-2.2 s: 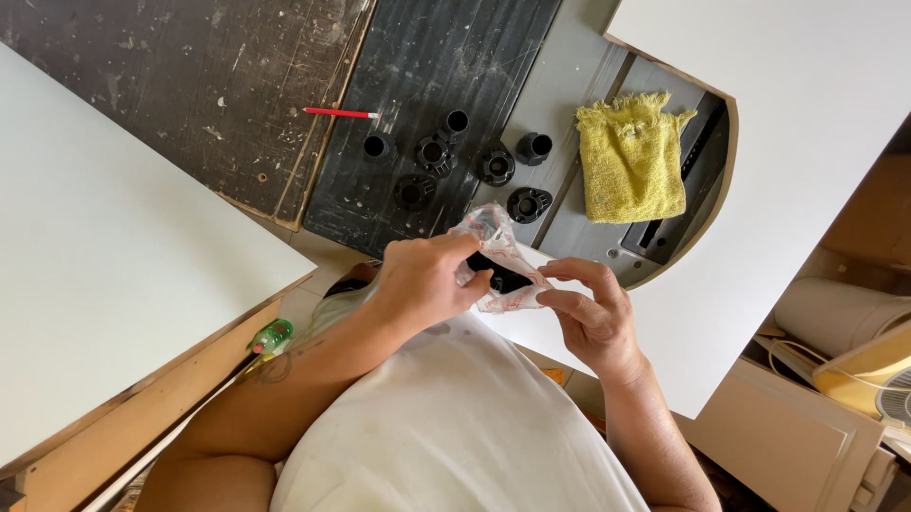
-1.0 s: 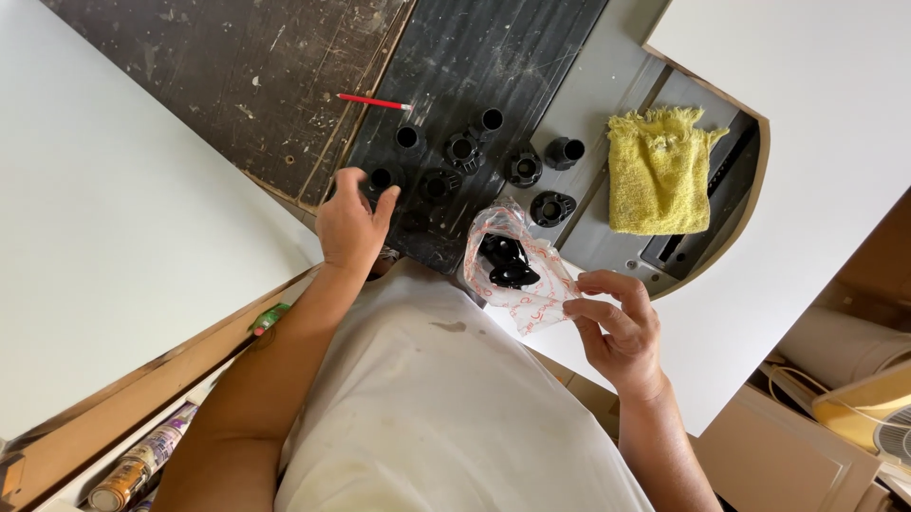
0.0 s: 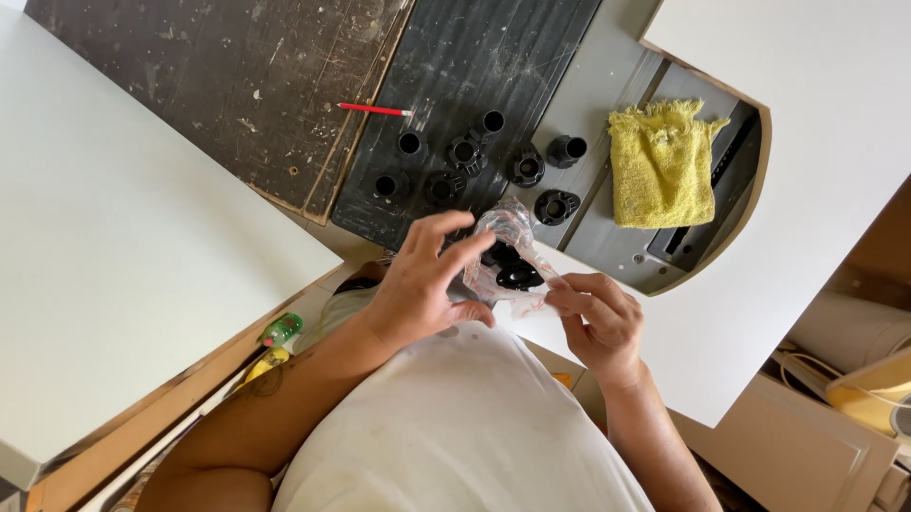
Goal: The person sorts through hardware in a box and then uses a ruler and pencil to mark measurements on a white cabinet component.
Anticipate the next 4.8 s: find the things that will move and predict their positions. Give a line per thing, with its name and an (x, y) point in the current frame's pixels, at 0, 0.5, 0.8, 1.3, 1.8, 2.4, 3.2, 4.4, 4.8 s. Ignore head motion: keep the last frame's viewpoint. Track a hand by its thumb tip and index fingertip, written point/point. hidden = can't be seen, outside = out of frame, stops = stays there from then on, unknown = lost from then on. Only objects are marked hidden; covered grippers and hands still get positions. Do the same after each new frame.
clear plastic bag of hardware: (508, 262) (444, 358) (329, 440) (348, 460) outside (449, 386) hidden hidden hidden
small cardboard box: hidden hidden (473, 351) (473, 351) (473, 351) (473, 351) (467, 344) (445, 379) (421, 427)
left hand: (499, 324)/(497, 233) (443, 347)/(470, 351) (315, 467)/(328, 466) (372, 422)/(354, 432) outside/(398, 510) (477, 378)/(472, 370) (464, 318)/(489, 286) (451, 359)/(461, 341) (428, 410)/(433, 391)
right hand: (560, 291)/(544, 298) (434, 407)/(447, 391) (323, 476)/(344, 431) (370, 480)/(374, 505) outside (458, 401)/(456, 400) (464, 390)/(463, 385) (421, 409)/(420, 411) (388, 457)/(381, 463)

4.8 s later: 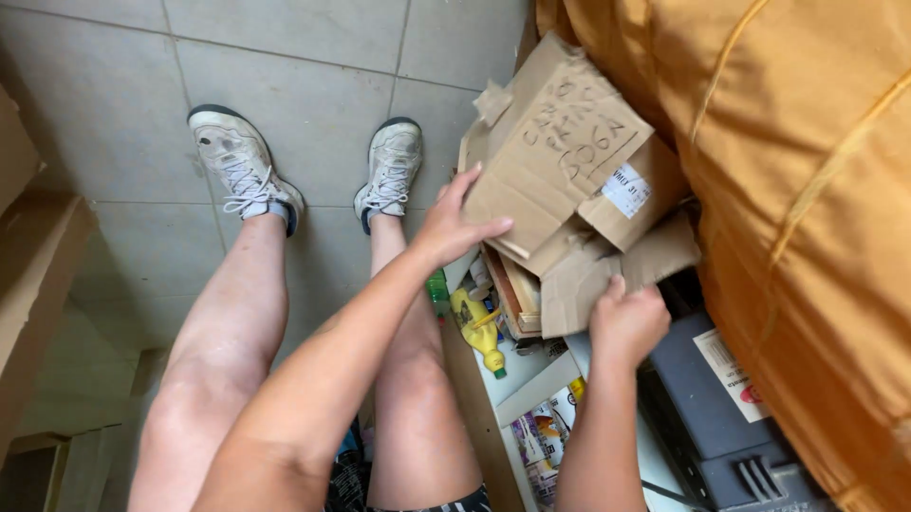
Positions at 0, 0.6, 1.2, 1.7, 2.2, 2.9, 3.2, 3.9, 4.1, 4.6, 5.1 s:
small cardboard box: (572, 178) (589, 173) (602, 142) (524, 132) (525, 174) (562, 182) (562, 182) hidden hidden hidden hidden
orange cloth cover: (790, 185) (790, 185) outside (691, 102) stops
left hand: (509, 218)/(475, 166) (525, 200)/(494, 161) (591, 207)/(577, 169) (587, 208)/(570, 175) (572, 239)/(567, 228) (395, 255)/(396, 251) (345, 381)/(345, 364) outside unknown
right hand: (617, 285)/(625, 300) (725, 207)/(710, 225) (870, 38)/outside (601, 274)/(575, 259) (578, 252)/(564, 251) (531, 210)/(553, 201) (440, 310)/(438, 295) unknown

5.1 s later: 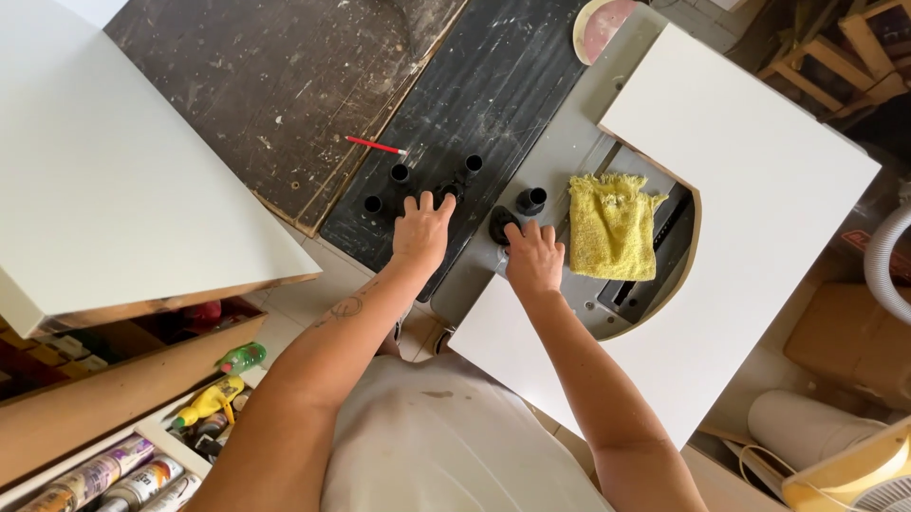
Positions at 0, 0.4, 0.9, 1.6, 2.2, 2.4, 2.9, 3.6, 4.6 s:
black plastic leg socket: (421, 210) (428, 228) (332, 411) (105, 391) outside outside outside outside hidden
black plastic leg socket: (448, 195) (444, 214) (354, 395) (107, 387) outside outside outside outside outside
black plastic leg socket: (503, 225) (528, 251) (398, 404) (122, 377) outside outside outside outside outside
black plastic leg socket: (515, 239) (540, 259) (433, 407) (161, 380) outside outside outside hidden hidden
left hand: (434, 232)/(447, 205) (438, 248)/(440, 226) (326, 424)/(349, 396) (90, 402)/(108, 394) outside outside outside outside outside
right hand: (510, 253)/(511, 241) (521, 258)/(525, 247) (418, 405)/(417, 405) (115, 366)/(136, 368) outside outside outside outside outside

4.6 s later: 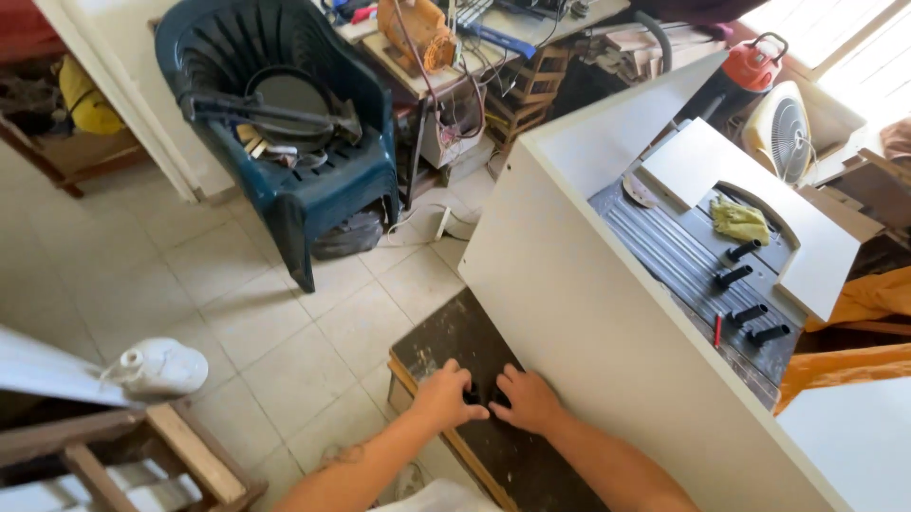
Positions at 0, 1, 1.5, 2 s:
left hand: (490, 416)/(466, 395) (467, 383)/(482, 384) (470, 401)/(485, 377) (420, 361)/(422, 338)
right hand: (492, 405)/(505, 392) (520, 343)/(524, 344) unknown

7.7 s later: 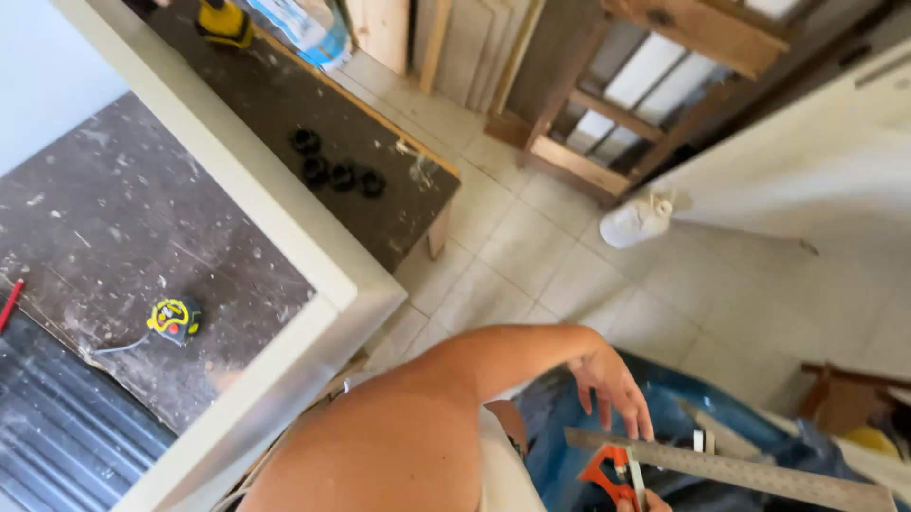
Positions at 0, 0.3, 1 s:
combination square with steel ruler: hidden (709, 325) (596, 39)
left hand: (636, 417)/(646, 438) (664, 311)/(666, 327) (589, 106)/(580, 103)

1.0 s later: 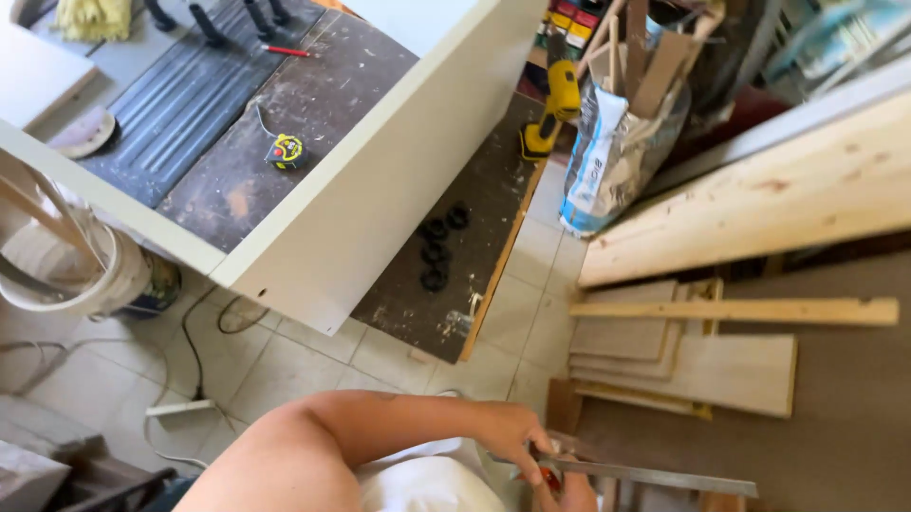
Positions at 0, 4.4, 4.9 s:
red pencil: (286, 51) hidden (294, 398)
combination square with steel ruler: (619, 472) (418, 427) (440, 347)
left hand: (538, 482)/(546, 472) (77, 344)/(125, 347) (333, 411)/(334, 377)
right hand: (535, 475)/(548, 457) (341, 410)/(356, 395) (361, 396)/(363, 403)

